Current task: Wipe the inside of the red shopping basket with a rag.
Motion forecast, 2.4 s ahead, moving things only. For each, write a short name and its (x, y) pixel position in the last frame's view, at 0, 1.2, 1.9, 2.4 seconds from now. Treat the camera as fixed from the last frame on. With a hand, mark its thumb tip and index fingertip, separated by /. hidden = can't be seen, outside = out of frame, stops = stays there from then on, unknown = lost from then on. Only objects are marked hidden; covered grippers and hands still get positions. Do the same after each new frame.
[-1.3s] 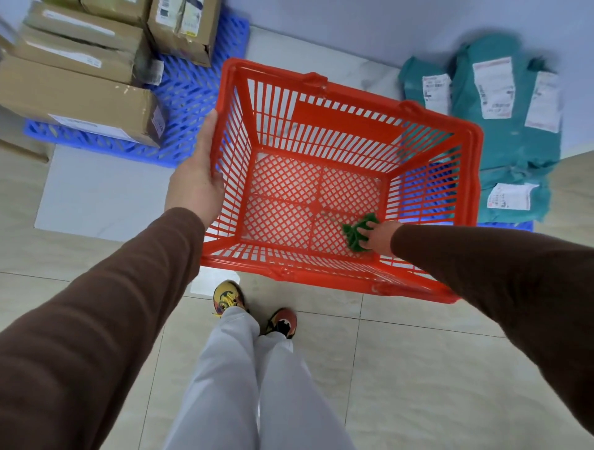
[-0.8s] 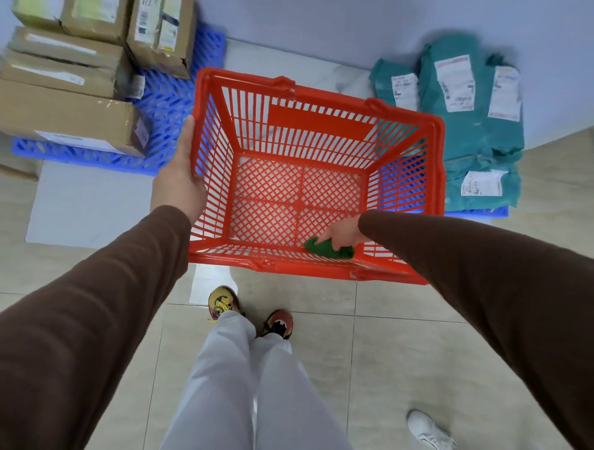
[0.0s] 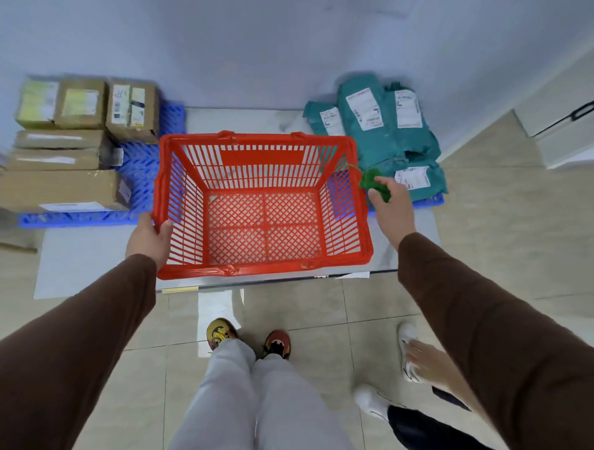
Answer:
red shopping basket: (265, 208) (221, 206) outside hidden
green rag: (374, 183) (346, 195) outside outside
left hand: (169, 218)/(156, 217) (78, 227)/(88, 235) outside unknown
right hand: (371, 193)/(375, 183) (344, 182)/(340, 182) outside outside

